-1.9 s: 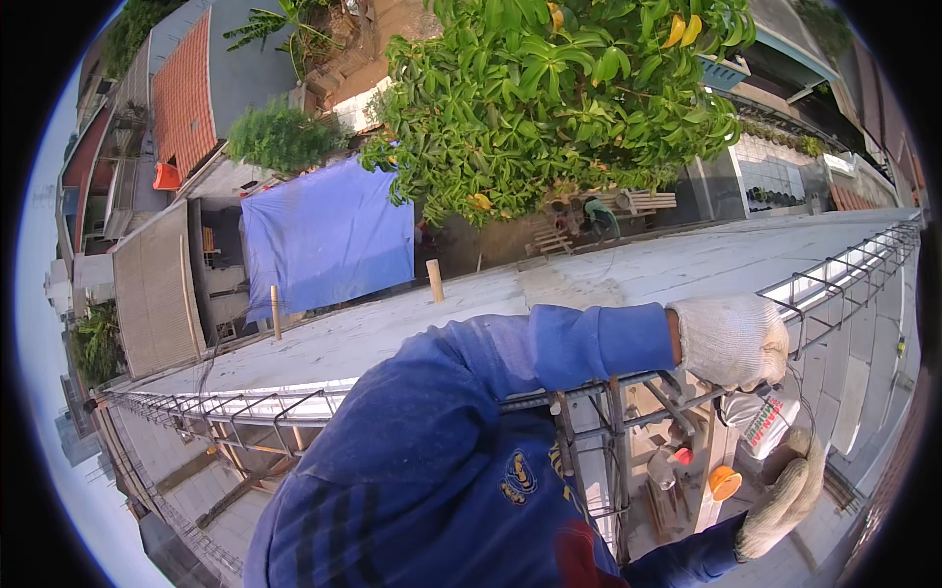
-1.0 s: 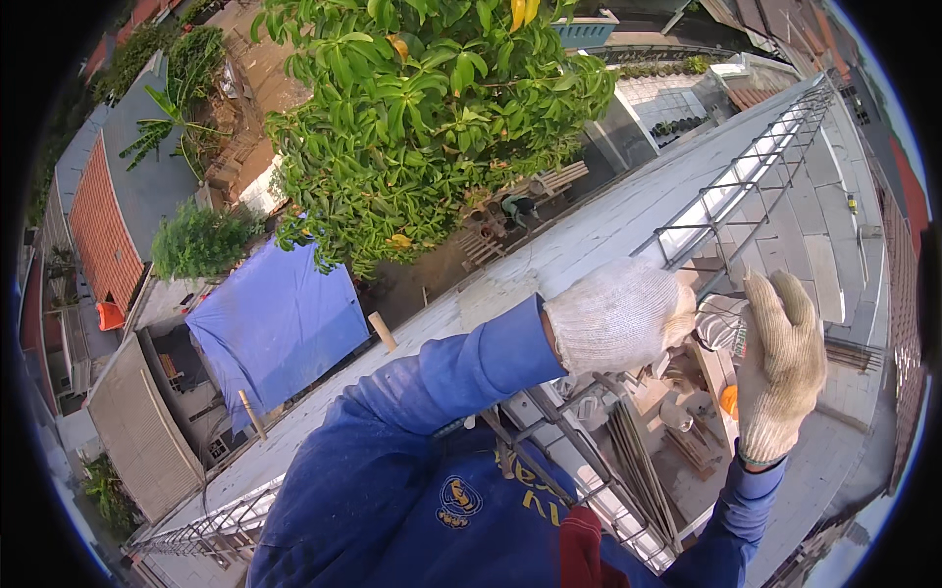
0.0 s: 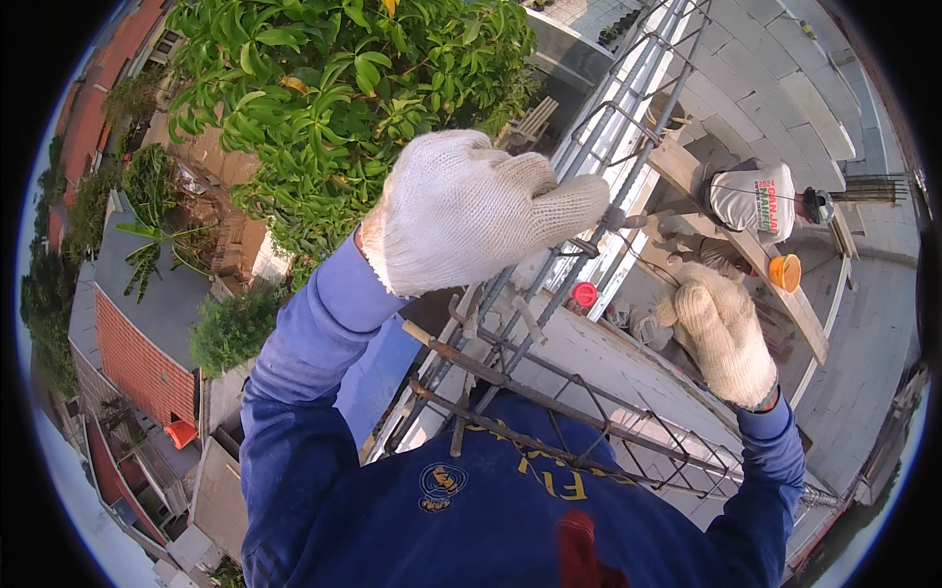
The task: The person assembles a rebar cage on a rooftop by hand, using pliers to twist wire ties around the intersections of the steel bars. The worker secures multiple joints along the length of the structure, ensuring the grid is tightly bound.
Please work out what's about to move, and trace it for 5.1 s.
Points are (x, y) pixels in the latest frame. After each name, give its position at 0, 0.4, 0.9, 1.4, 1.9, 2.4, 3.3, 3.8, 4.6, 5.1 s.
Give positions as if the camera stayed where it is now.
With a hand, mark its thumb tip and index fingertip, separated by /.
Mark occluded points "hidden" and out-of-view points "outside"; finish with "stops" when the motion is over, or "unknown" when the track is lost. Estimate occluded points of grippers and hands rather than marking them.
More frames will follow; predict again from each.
thin dark tie wire: (636, 257) (610, 249) (591, 249) (581, 264) (683, 243) (626, 232) hidden hidden (548, 310) (547, 312)
left hand: (531, 212)/(587, 195) (570, 234)/(579, 213) (525, 230)/(535, 239) (521, 230)/(526, 242) (656, 252)/(650, 246) (596, 240)/(597, 164) (513, 329)/(533, 253) (535, 327)/(542, 292) (529, 318)/(526, 305) (536, 321)/(537, 300)
right hand: (668, 305)/(654, 306) (648, 285)/(637, 249) (648, 291)/(632, 281) (893, 261)/(870, 207) (697, 263)/(708, 225) (686, 256)/(691, 236) (569, 292)/(563, 289) (570, 297)/(561, 283) (576, 328)/(547, 324) (570, 313)/(557, 336)

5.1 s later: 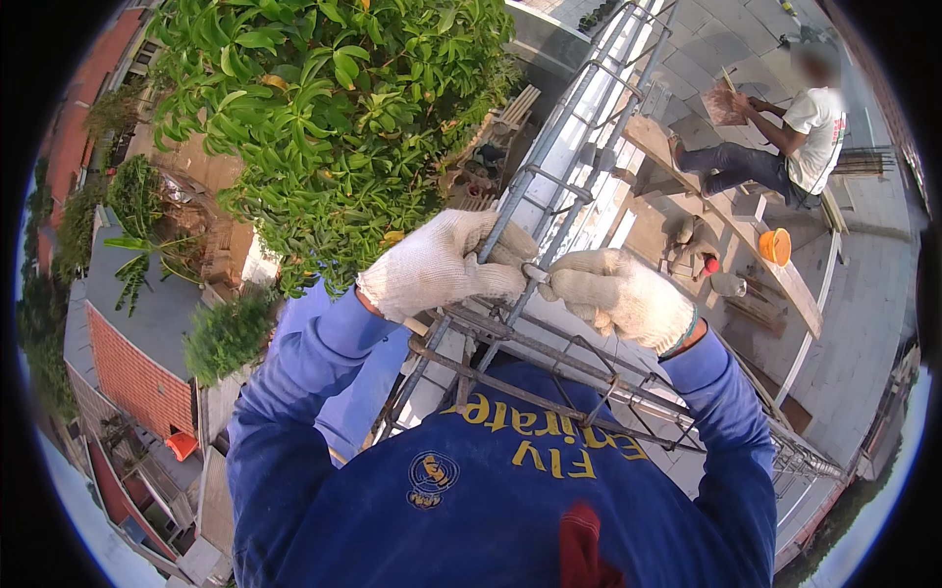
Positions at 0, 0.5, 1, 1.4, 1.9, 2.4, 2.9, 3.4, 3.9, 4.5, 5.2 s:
steel pincer pliers with orange-marked handles: (608, 163) (608, 163) (608, 163) (608, 163) (608, 163) (612, 156) (733, 199) (605, 282) (614, 307) (613, 293) (606, 298)
thin dark tie wire: (539, 275) (542, 285) (544, 291) (544, 286) (542, 292) (565, 312) (560, 311) (572, 306) (572, 307) (573, 300) (557, 296)
left hand: (527, 283)/(528, 263) (524, 283)/(527, 267) (525, 287)/(524, 273) (528, 285)/(526, 274) (521, 292)/(523, 279) (514, 292)/(512, 280) (500, 274)/(497, 264) (515, 278)/(513, 263) (523, 280)/(516, 268) (526, 279)/(528, 265) (528, 284)/(529, 265)
right hand: (561, 275)/(550, 301) (570, 284)/(557, 306) (558, 299)/(551, 287) (549, 308)/(555, 291) (572, 280)/(565, 306) (590, 171)/(597, 144) (681, 233)/(627, 194) (686, 313)/(654, 254) (661, 351)/(633, 304) (685, 339)/(663, 272) (647, 337)/(652, 289)

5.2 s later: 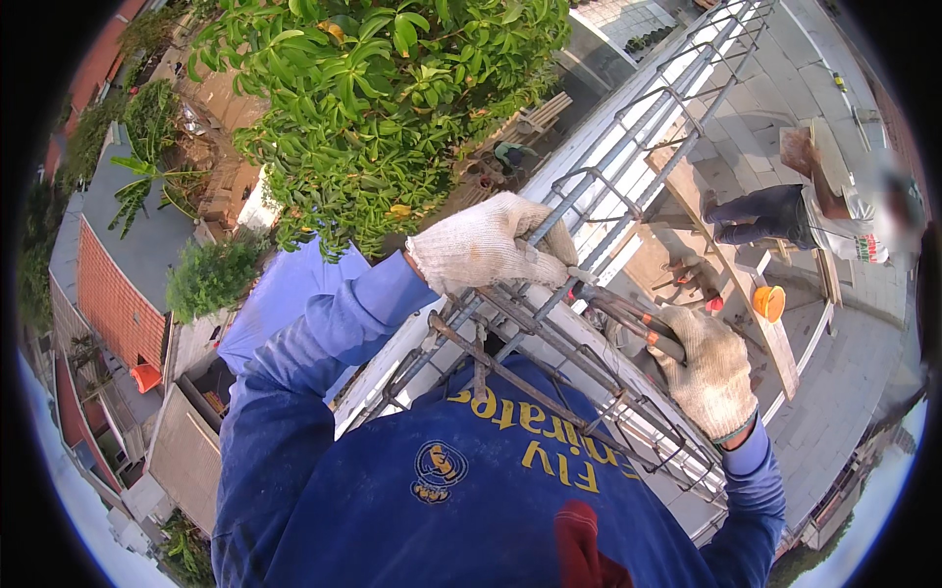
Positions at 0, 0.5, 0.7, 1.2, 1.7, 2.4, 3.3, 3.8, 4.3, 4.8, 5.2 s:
steel pincer pliers with orange-marked handles: (626, 313) (623, 320) (630, 313) (635, 323) (657, 321) (639, 314) (635, 315) (604, 318) (587, 326) (585, 329) (603, 311)
thin dark tie wire: (583, 301) (581, 302) (584, 300) hidden hidden hidden (579, 293) (571, 286) (545, 279) (550, 281) (562, 281)
left hand: (563, 285)/(565, 266) (563, 282)/(565, 269) (561, 284)/(564, 270) (571, 281)/(568, 268) (588, 273)/(585, 246) (576, 265)/(584, 256) (565, 274)/(572, 264) (557, 267)/(567, 254) (530, 181)/(540, 205) (571, 267)/(575, 265) (574, 262)/(571, 264)
right hand: (655, 357)/(669, 314) (653, 384)/(664, 314) (667, 354)/(684, 299) (652, 372)/(649, 355) (668, 400)/(664, 356) (667, 357)/(649, 369) (679, 351)/(695, 304) (642, 379)/(629, 372) (631, 396)/(618, 363) (622, 374)/(609, 381) (636, 352)/(656, 300)

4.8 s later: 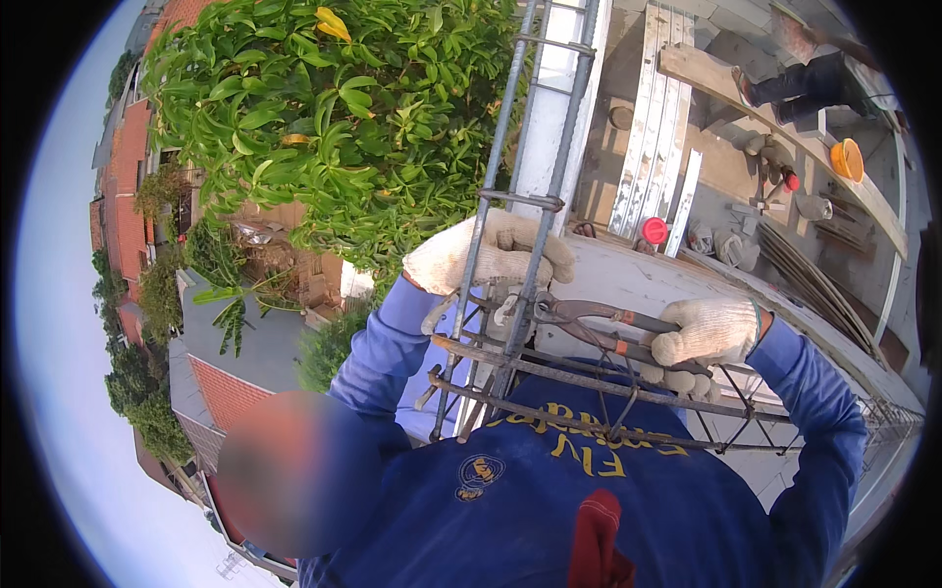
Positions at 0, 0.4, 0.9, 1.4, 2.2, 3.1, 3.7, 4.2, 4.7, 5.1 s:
steel pincer pliers with orange-marked handles: (601, 325) (604, 305) (607, 299) (622, 332) (662, 263) (665, 255) (675, 263) (782, 182) outside (592, 42)
thin dark tie wire: (548, 291) (551, 291) (590, 267) (593, 254) (598, 270) (579, 238) (584, 248) (638, 299) (644, 283) (601, 263)
left hand: (548, 277)/(563, 265) (548, 271)/(560, 264) (567, 268)/(579, 270) (576, 276)/(572, 277) (574, 291)/(585, 279) (530, 261)/(538, 256) (546, 256)/(551, 253) (615, 297)/(628, 310) (593, 288)/(599, 285) (579, 259)/(579, 258)
right hand: (651, 363)/(654, 365) (669, 329)/(662, 267) (658, 323)/(680, 331) (674, 378)/(642, 320) (708, 298)/(683, 253) (707, 286)/(684, 242) (703, 293)/(683, 247) (747, 211)/(752, 155) outside (514, 30)/(558, 10)

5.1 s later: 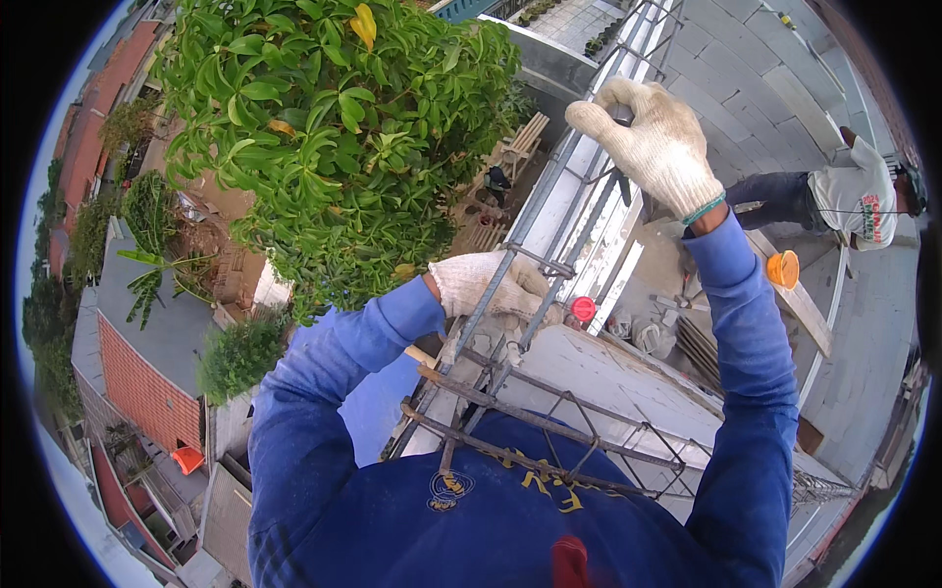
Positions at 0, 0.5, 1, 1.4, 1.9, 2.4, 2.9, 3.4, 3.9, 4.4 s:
thin dark tie wire: (567, 331) (547, 334) (540, 337) (540, 341) (533, 332) (496, 341) (494, 316) (490, 345) (521, 341) (514, 343)
left hand: (550, 324)/(545, 322) (557, 327)/(565, 327) (544, 335)/(554, 328) (546, 341)/(567, 326) (547, 352)/(569, 309) (501, 334)/(510, 315) (485, 322)/(485, 316) (509, 322)/(504, 326) (536, 320)/(531, 325) (547, 305)/(538, 315)
right hand: (572, 115)/(603, 107) (578, 357)/(556, 319) (566, 348)/(564, 301) (569, 335)/(554, 305) (549, 351)/(549, 343) (521, 387)/(521, 378) (517, 342)/(523, 340) (517, 368)/(524, 361) (539, 349)/(542, 348) (535, 360)/(544, 358)

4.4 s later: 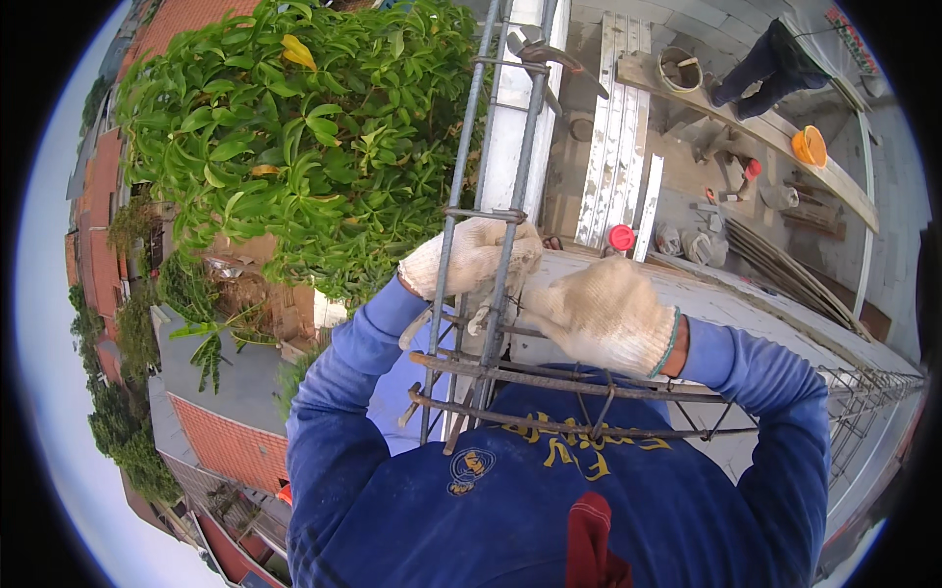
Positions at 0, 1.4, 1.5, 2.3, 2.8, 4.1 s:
thin dark tie wire: (512, 301) (525, 338) (522, 339) (517, 301) (512, 321) (520, 252)
left hand: (534, 253)/(533, 265) (364, 255)/(399, 231) (370, 251)/(412, 230) (444, 246)/(481, 256) (442, 244)/(477, 251) (504, 259)/(513, 243)
right hand: (538, 314)/(548, 309) (560, 376)/(568, 356) (552, 367)/(558, 347) (546, 303)/(547, 300) (546, 334)/(550, 322) (527, 267)/(525, 257)

